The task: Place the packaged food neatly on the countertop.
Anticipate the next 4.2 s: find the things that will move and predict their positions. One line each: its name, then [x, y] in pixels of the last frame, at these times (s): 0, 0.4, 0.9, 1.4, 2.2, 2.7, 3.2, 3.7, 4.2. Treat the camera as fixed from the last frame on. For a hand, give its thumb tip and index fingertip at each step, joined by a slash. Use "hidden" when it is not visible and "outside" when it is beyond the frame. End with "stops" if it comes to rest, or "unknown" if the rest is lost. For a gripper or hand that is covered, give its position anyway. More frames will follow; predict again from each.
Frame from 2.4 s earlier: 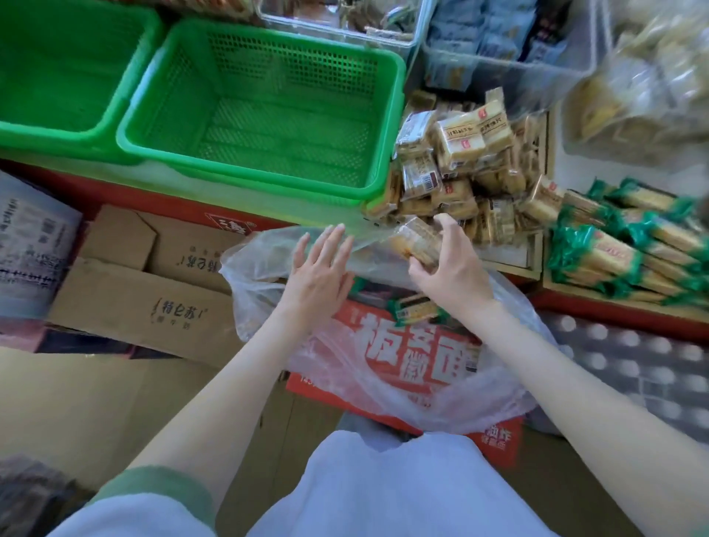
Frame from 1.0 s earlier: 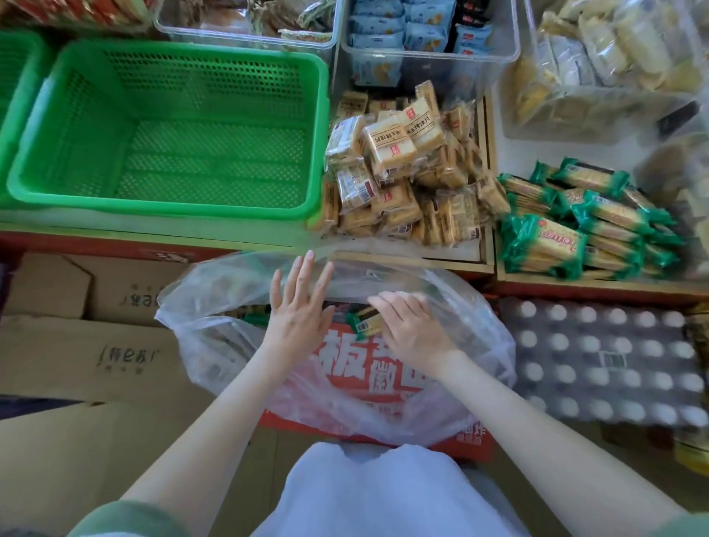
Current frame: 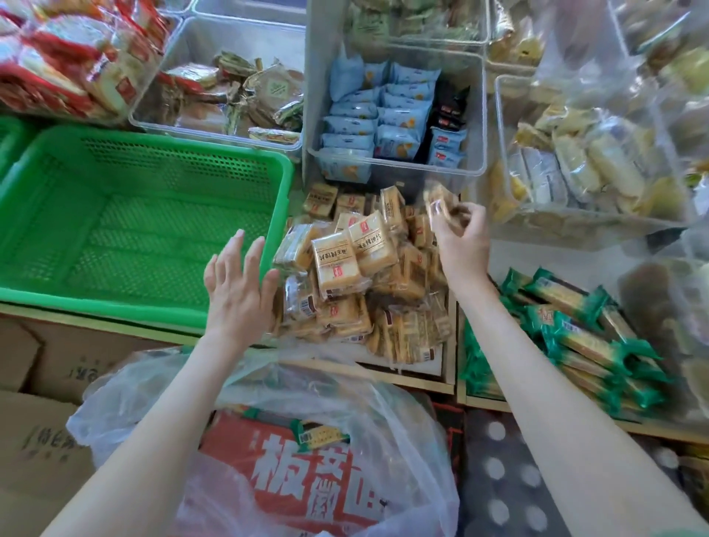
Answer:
translucent plastic bag: [271, 443] [271, 443] [271, 443] [271, 443] [271, 443] [264, 470] [295, 458] [271, 466] [281, 465]
tan cracker packet: [441, 206] [420, 208] [397, 210] stops
green-ended biscuit packet: [321, 435] [321, 435] [303, 439] [298, 448] [568, 335] [577, 344] stops
left hand: [273, 265]/[258, 245] [268, 266]/[260, 252] [232, 401]/[230, 359] [224, 443]/[225, 402] [410, 404]/[409, 374] [263, 425]/[270, 394] [188, 391]/[209, 358] [174, 370]/[180, 356] [166, 525]/[178, 478]
right hand: [439, 212]/[455, 206] [380, 196]/[376, 179] [310, 464]/[296, 433] [318, 483]/[302, 437] [566, 354]/[577, 318] [345, 445]/[331, 417] [244, 430]/[232, 397] [265, 443]/[229, 408] [215, 504]/[215, 456]

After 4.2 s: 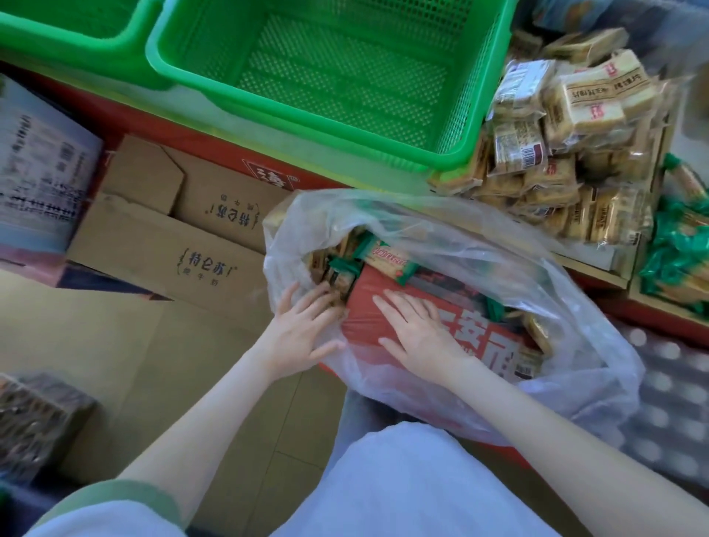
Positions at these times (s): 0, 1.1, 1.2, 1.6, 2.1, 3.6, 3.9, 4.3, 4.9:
translucent plastic bag: [449, 316] [433, 309] [433, 312] [437, 312] [437, 312] [437, 312] [437, 312] [448, 308] [439, 315]
tan cracker packet: hidden [361, 306] [388, 310] [392, 303] outside hidden hidden hidden hidden
tan cracker packet: hidden hidden hidden hidden hidden hidden hidden [308, 290] [396, 244]
left hand: [346, 340]/[338, 311] [305, 345]/[321, 329] [328, 334]/[341, 320] [368, 248]/[385, 208] [490, 166]/[478, 126] [466, 152]/[454, 111] [351, 239]/[352, 197] [298, 319]/[287, 269] [326, 221]/[329, 206]
right hand: [382, 335]/[378, 298] [396, 313]/[381, 307] [431, 337]/[408, 313] [414, 333]/[397, 291] [680, 187]/outside [571, 74]/[577, 21] [414, 252]/[397, 223] [329, 317]/[311, 296] [409, 258]/[407, 224]

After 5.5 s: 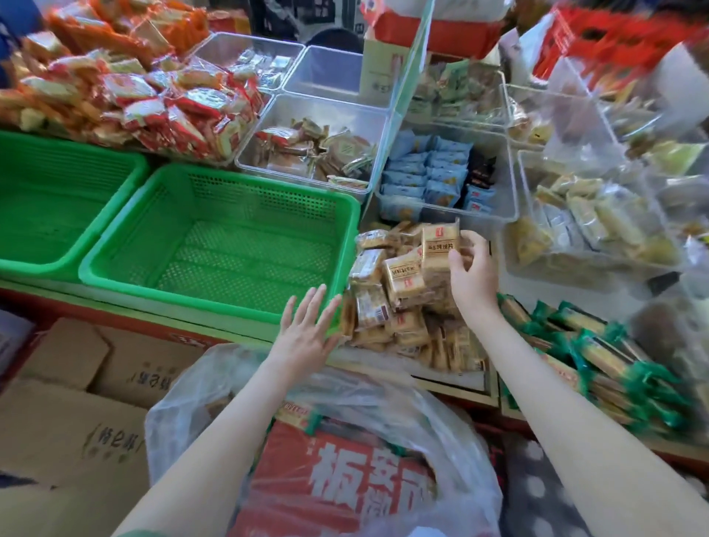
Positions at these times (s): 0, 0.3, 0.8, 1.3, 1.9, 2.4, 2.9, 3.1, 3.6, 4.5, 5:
translucent plastic bag: [321, 448] [321, 448] [351, 456] [352, 453] [343, 455] [325, 437] [325, 437] [325, 437] [338, 449] [352, 457] [332, 447]
tan cracker packet: [440, 246] [419, 238] stops
tan cracker packet: hidden hidden hidden hidden [272, 409] [428, 246] [463, 251] [466, 247] stops
tan cracker packet: hidden hidden hidden hidden hidden hidden hidden hidden hidden [231, 402] [259, 406]
left hand: [346, 332]/[337, 293] [346, 326]/[341, 292] [221, 425]/[197, 384] [195, 455]/[178, 397] [212, 381]/[214, 354] [333, 317]/[325, 278] [348, 309]/[331, 278] [347, 306]/[330, 279] [244, 400]/[239, 392] [207, 368]/[220, 359] [240, 348]/[253, 331]
right hand: [456, 248]/[461, 231] [427, 245]/[432, 224] [296, 416]/[287, 381] [230, 465]/[210, 435] [273, 425]/[273, 398] [432, 247]/[447, 239] [465, 261]/[477, 235] [468, 259]/[488, 231] [296, 421]/[276, 391] [239, 412]/[239, 382] [255, 421]/[259, 390]

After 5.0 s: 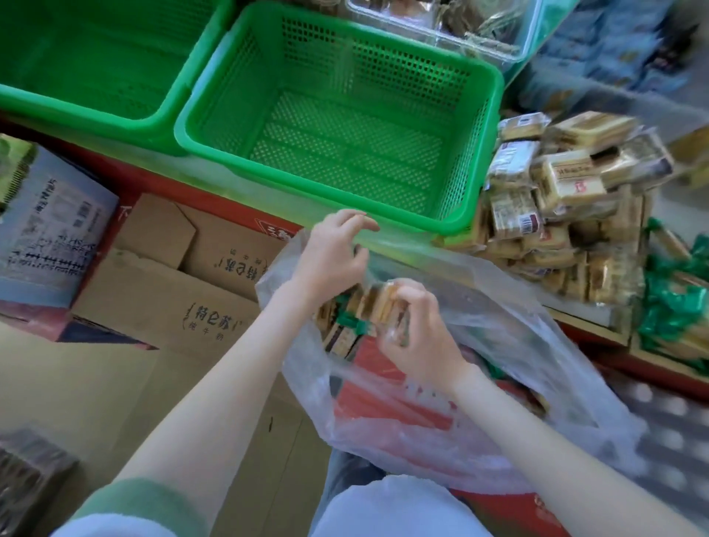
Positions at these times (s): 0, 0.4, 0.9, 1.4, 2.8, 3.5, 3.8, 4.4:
translucent plastic bag: [443, 365] [443, 365] [443, 365] [443, 365] [437, 365] [418, 358] [432, 362] [449, 345]
tan cracker packet: [388, 309] [668, 225] [634, 217] [657, 142] hidden hidden hidden hidden
tan cracker packet: hidden hidden hidden hidden hidden [314, 298] [346, 316] [616, 144]
left hand: [358, 245]/[371, 227] [539, 204]/[540, 183] [550, 226]/[548, 176] [578, 191]/[561, 145] [298, 299]/[314, 251] [277, 279]/[303, 237] [297, 257]/[319, 237] [487, 182]/[476, 137]
right hand: [381, 323]/[390, 292] [679, 210]/outside [614, 242]/[655, 209] [654, 171]/[682, 129] [344, 303]/[329, 260] [323, 287]/[316, 281] [360, 287]/[357, 284] [682, 126]/[682, 131]

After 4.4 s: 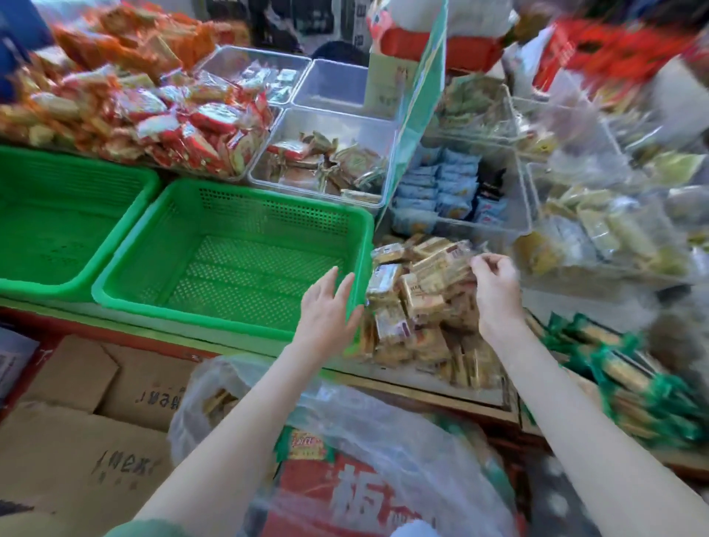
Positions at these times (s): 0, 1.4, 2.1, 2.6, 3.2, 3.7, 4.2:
translucent plastic bag: [349, 454] [363, 463] [352, 469] [352, 456] [352, 456] [352, 456] [375, 465]
tan cracker packet: [445, 266] [385, 223] stops
tan cracker packet: hidden hidden [252, 399] [424, 311] [418, 235] [428, 252] [428, 252]
left hand: [361, 303]/[349, 268] [214, 431]/[204, 388] [211, 393]/[227, 368] [354, 311]/[352, 289] [383, 297]/[366, 269] [324, 342]/[324, 320] [214, 424]/[227, 384]
right hand: [475, 255]/[473, 259] [252, 433]/[226, 404] [258, 412]/[252, 384] [426, 323]/[435, 302] [436, 223]/[428, 215] [377, 307]/[368, 281] [245, 460]/[232, 434]

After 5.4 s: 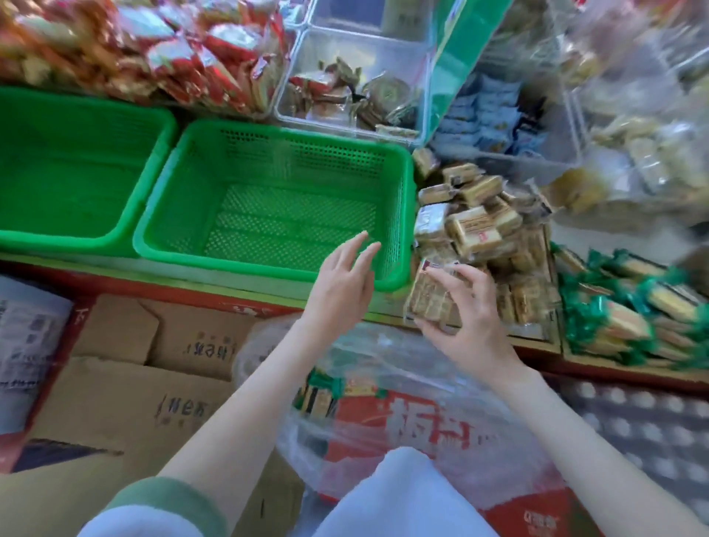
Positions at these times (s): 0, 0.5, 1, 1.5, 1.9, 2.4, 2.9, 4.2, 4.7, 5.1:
translucent plastic bag: [399, 410] [399, 410] [399, 410] [415, 406] [422, 402] [410, 408] [408, 402] [410, 390] [404, 398] [406, 408]
tan cracker packet: [433, 297] [499, 194] [490, 174] stops
tan cracker packet: hidden hidden hidden hidden hidden [294, 375] [304, 376] [447, 195] [437, 192] [437, 192]
green-ended biscuit packet: [359, 386] [359, 386] [359, 386] [359, 386] [359, 386] [359, 386] [359, 386] [359, 386] [359, 386] [343, 381]
left hand: [365, 274]/[369, 250] [418, 264]/[394, 243] [424, 263]/[415, 228] [303, 347]/[302, 329] [276, 358]/[263, 322] [279, 366]/[277, 369] [284, 378]/[296, 366] [374, 290]/[370, 249] [305, 357]/[312, 314] [272, 389]/[285, 352]
right hand: [420, 314]/[431, 270] [489, 209]/[512, 174] [493, 188]/[514, 154] [347, 360]/[323, 330] [301, 348]/[280, 317] [309, 381]/[280, 338] [326, 361]/[295, 349] [446, 203]/[453, 178] [362, 387]/[346, 358] [365, 387]/[344, 353]

